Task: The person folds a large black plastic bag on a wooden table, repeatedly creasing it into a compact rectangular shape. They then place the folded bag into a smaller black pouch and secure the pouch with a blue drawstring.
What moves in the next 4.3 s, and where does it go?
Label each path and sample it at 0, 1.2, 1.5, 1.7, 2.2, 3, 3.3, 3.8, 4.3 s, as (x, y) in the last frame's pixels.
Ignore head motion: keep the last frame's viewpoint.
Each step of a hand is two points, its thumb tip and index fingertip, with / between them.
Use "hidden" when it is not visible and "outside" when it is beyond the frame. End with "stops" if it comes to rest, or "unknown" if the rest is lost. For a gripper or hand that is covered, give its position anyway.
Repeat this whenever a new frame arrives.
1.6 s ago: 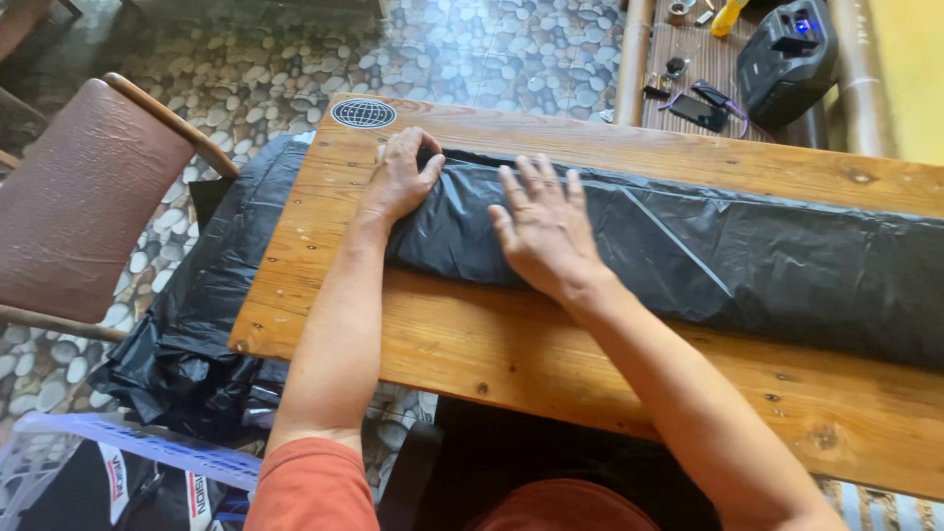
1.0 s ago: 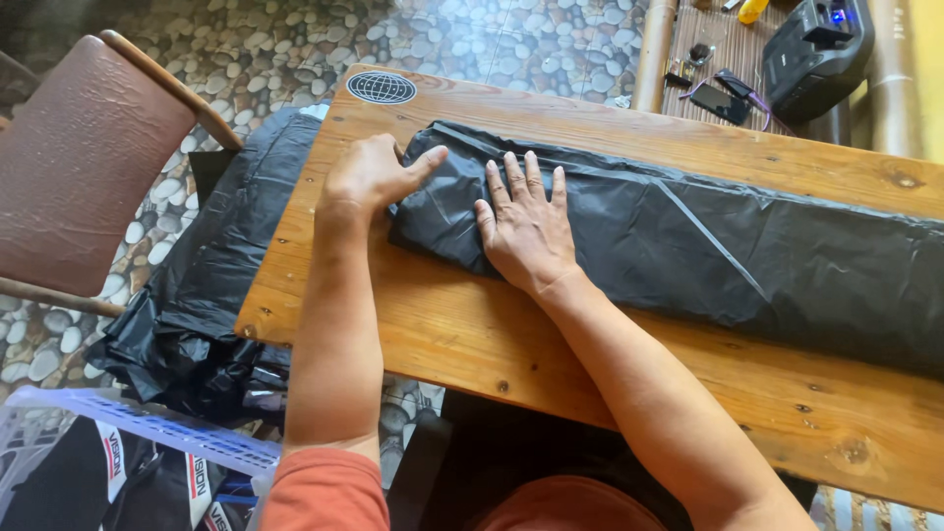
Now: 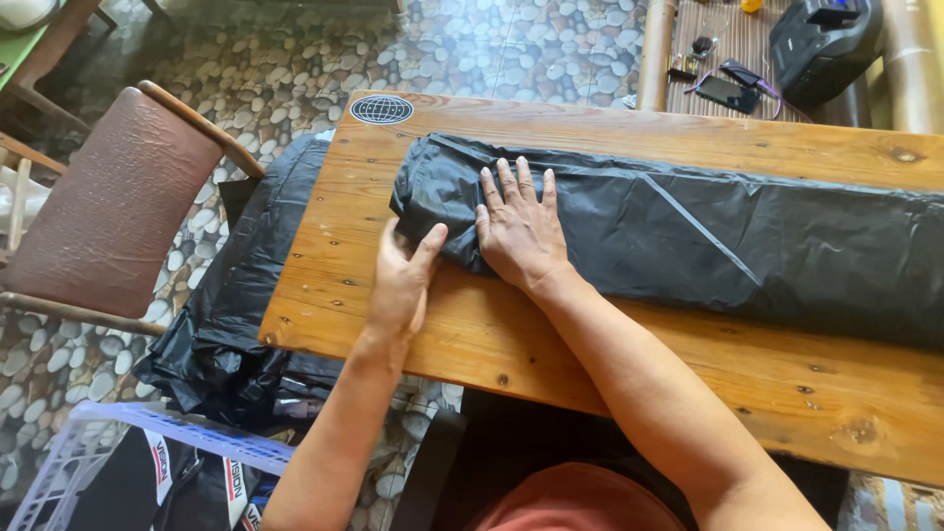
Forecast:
long folded black plastic bag: (696, 239) (703, 238) (707, 239) (711, 240) (714, 241) (731, 242) (733, 242) (738, 241) (752, 241)
left hand: (448, 218)/(432, 205) (483, 248)/(478, 175) (491, 259)/(529, 205) (499, 263)/(538, 210) (550, 192)/(546, 151) (557, 227)/(551, 172) (533, 192)/(527, 148) (517, 195)/(494, 198) (567, 207)/(557, 178)
right hand: (477, 212)/(483, 173) (495, 192)/(497, 170) (550, 119)/(552, 133) (536, 153)/(553, 144) (561, 160)/(558, 134) (525, 176)/(529, 154) (531, 187)/(535, 152) (524, 194)/(533, 152) (558, 163)/(567, 125)

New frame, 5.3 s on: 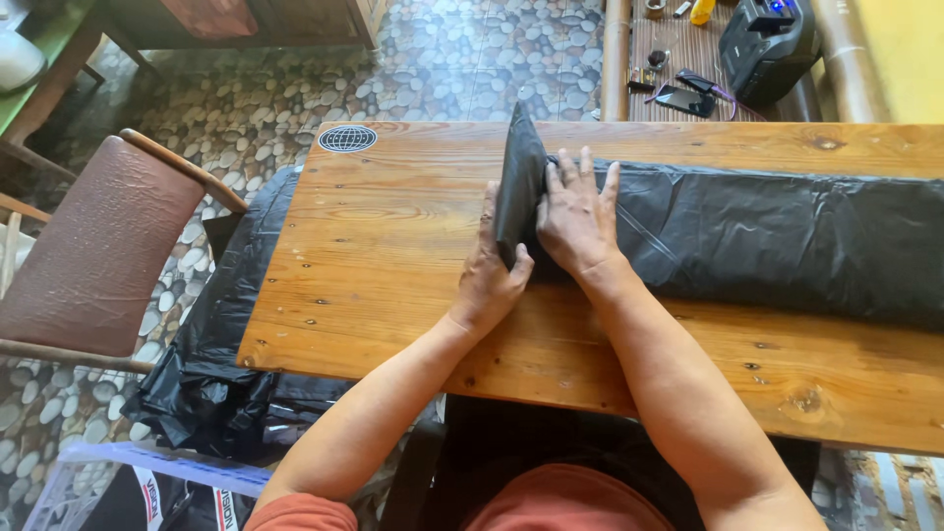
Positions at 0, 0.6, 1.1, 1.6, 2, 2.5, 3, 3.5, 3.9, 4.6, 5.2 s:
long folded black plastic bag: (701, 236) (713, 238) (740, 238) (746, 237) (750, 238) (766, 237) (755, 235) stops
left hand: (527, 241)/(495, 189) (538, 265)/(527, 197) (544, 277)/(551, 216) (527, 281)/(552, 226) (545, 289)/(559, 230) (583, 206)/(576, 168) (559, 215)/(548, 174) (576, 226)/(563, 185) (585, 234)/(565, 184) (582, 234)/(589, 186) (582, 233)/(585, 191)
right hand: (543, 201)/(550, 167) (584, 136)/(590, 157) (596, 188)/(611, 166) (604, 192)/(606, 165) (606, 199)/(607, 174) (605, 202)/(607, 176) (564, 211)/(583, 179) (589, 210)/(608, 178) (638, 208)/(656, 169) (783, 190)/(804, 163) (787, 188)/(816, 167)

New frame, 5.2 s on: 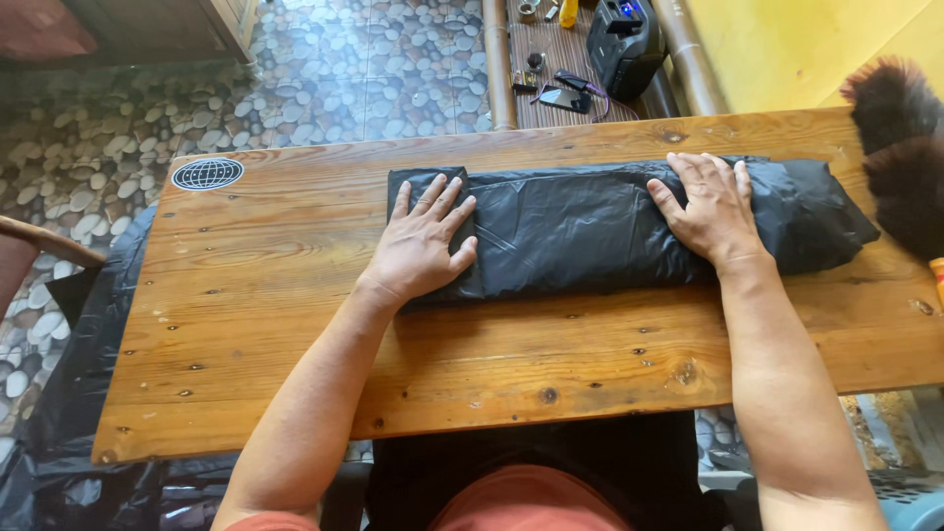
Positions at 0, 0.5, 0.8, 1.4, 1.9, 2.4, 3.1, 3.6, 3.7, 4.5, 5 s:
left hand: (475, 245)/(473, 203) (476, 243)/(473, 202) (477, 243)/(473, 202) (478, 243)/(473, 203) (479, 242)/(474, 201) (481, 244)/(478, 200) (407, 178)/(389, 175) (407, 174)/(397, 186) (406, 177)/(395, 188) (476, 232)/(456, 196) (501, 256)/(492, 211)
right hand: (648, 182)/(670, 159) (649, 182)/(671, 159) (650, 183)/(671, 159) (650, 181)/(670, 159) (664, 172)/(672, 158) (601, 201)/(610, 169) (469, 289)/(463, 241) (468, 295)/(461, 246) (467, 295)/(462, 248) (491, 261)/(482, 219) (511, 248)/(509, 211)

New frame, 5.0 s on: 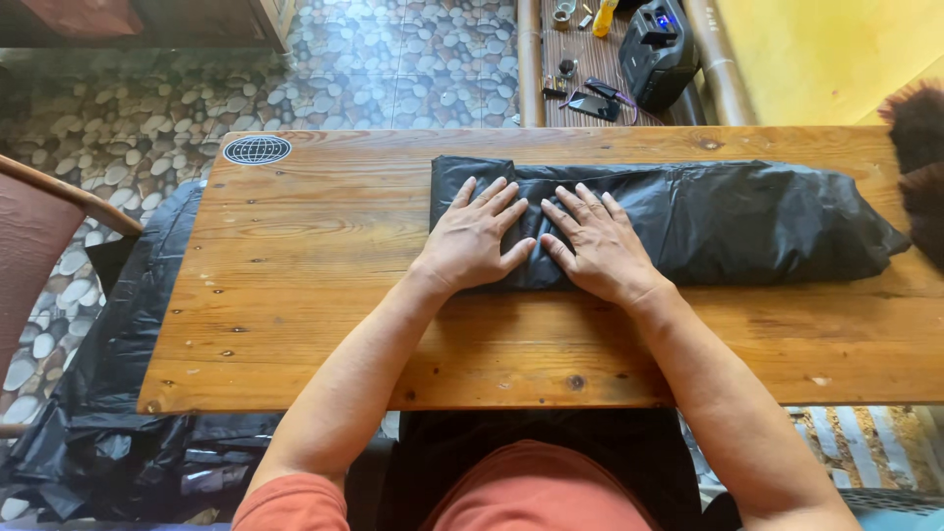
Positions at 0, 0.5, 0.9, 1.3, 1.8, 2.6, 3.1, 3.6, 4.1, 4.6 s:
long folded black plastic bag: (661, 223) (650, 225) (649, 224) (646, 224) (645, 223) (636, 227) (635, 224) (638, 221) (676, 210) (577, 203)
right hand: (542, 240)/(542, 205) (650, 207)/(658, 175) (712, 200)/(738, 175) (750, 195)/(788, 172) (762, 195)/(782, 177) (806, 269)/(807, 281) (757, 261)/(742, 271) (698, 242)/(717, 256) (706, 257)/(728, 257) (680, 268)/(675, 214)

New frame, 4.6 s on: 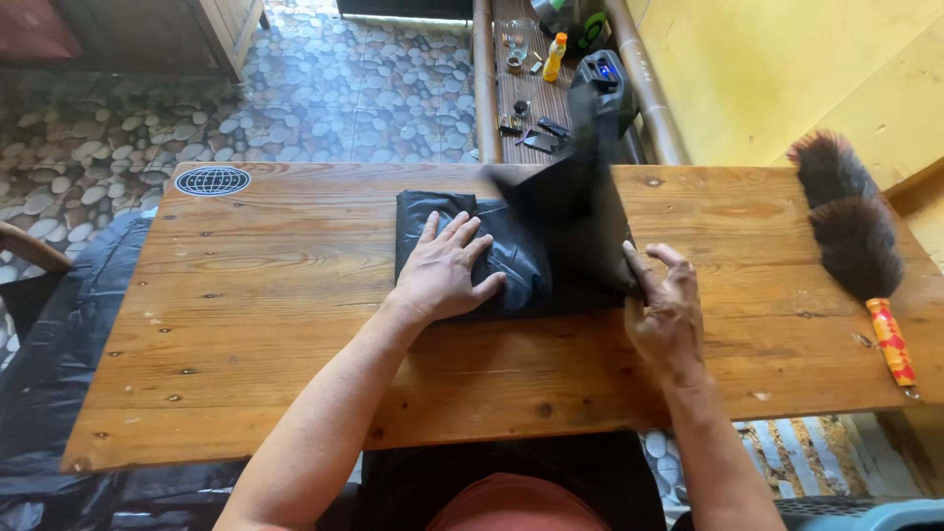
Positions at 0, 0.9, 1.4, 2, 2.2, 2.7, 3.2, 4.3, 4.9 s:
long folded black plastic bag: (538, 236) (521, 244) (516, 241) (510, 242) (504, 245) (511, 242) (506, 241) (505, 244) (501, 247)
left hand: (504, 281)/(490, 240) (482, 336)/(460, 280) (444, 271)/(431, 215) (480, 292)/(466, 238) (481, 296)/(465, 239) (473, 276)/(454, 224) (465, 300)/(454, 227) (453, 308)/(436, 230) (435, 304)/(444, 241)
right hand: (634, 295)/(627, 246) (544, 302)/(518, 238) (545, 288)/(503, 254) (535, 312)/(506, 244) (581, 309)/(614, 230) (603, 296)/(598, 241) (610, 301)/(579, 242) (453, 288)/(446, 255) (486, 263)/(482, 207)

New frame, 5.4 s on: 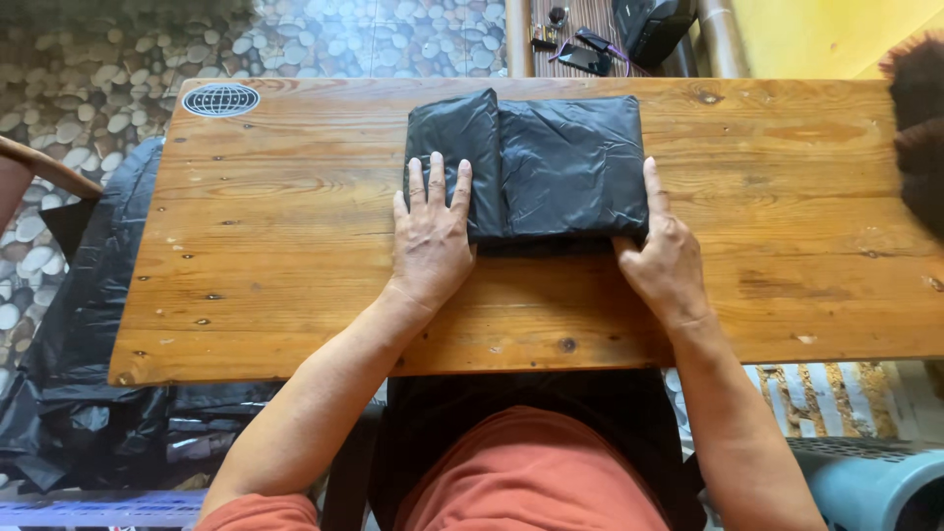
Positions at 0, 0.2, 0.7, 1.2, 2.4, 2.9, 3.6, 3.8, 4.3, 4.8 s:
long folded black plastic bag: (527, 170) (532, 169) (549, 160) (639, 186) (648, 187) (651, 186) (690, 184) (683, 183) (675, 186) (674, 196)
left hand: (466, 241)/(463, 165) (472, 244)/(468, 166) (456, 234)/(465, 157) (466, 232)/(479, 176) (522, 233)/(476, 185) (446, 202)/(419, 187) (522, 246)/(505, 161) (514, 244)/(535, 176) (517, 249)/(545, 199) (560, 192)/(562, 154)
right hand: (620, 238)/(650, 161) (635, 235)/(651, 157) (665, 196)/(685, 148) (822, 210)/(829, 217) (506, 199)/(526, 165) (504, 201)/(526, 165) (529, 211)/(533, 172) (544, 211)/(549, 162) (555, 188)/(562, 147) (557, 187)/(562, 151)

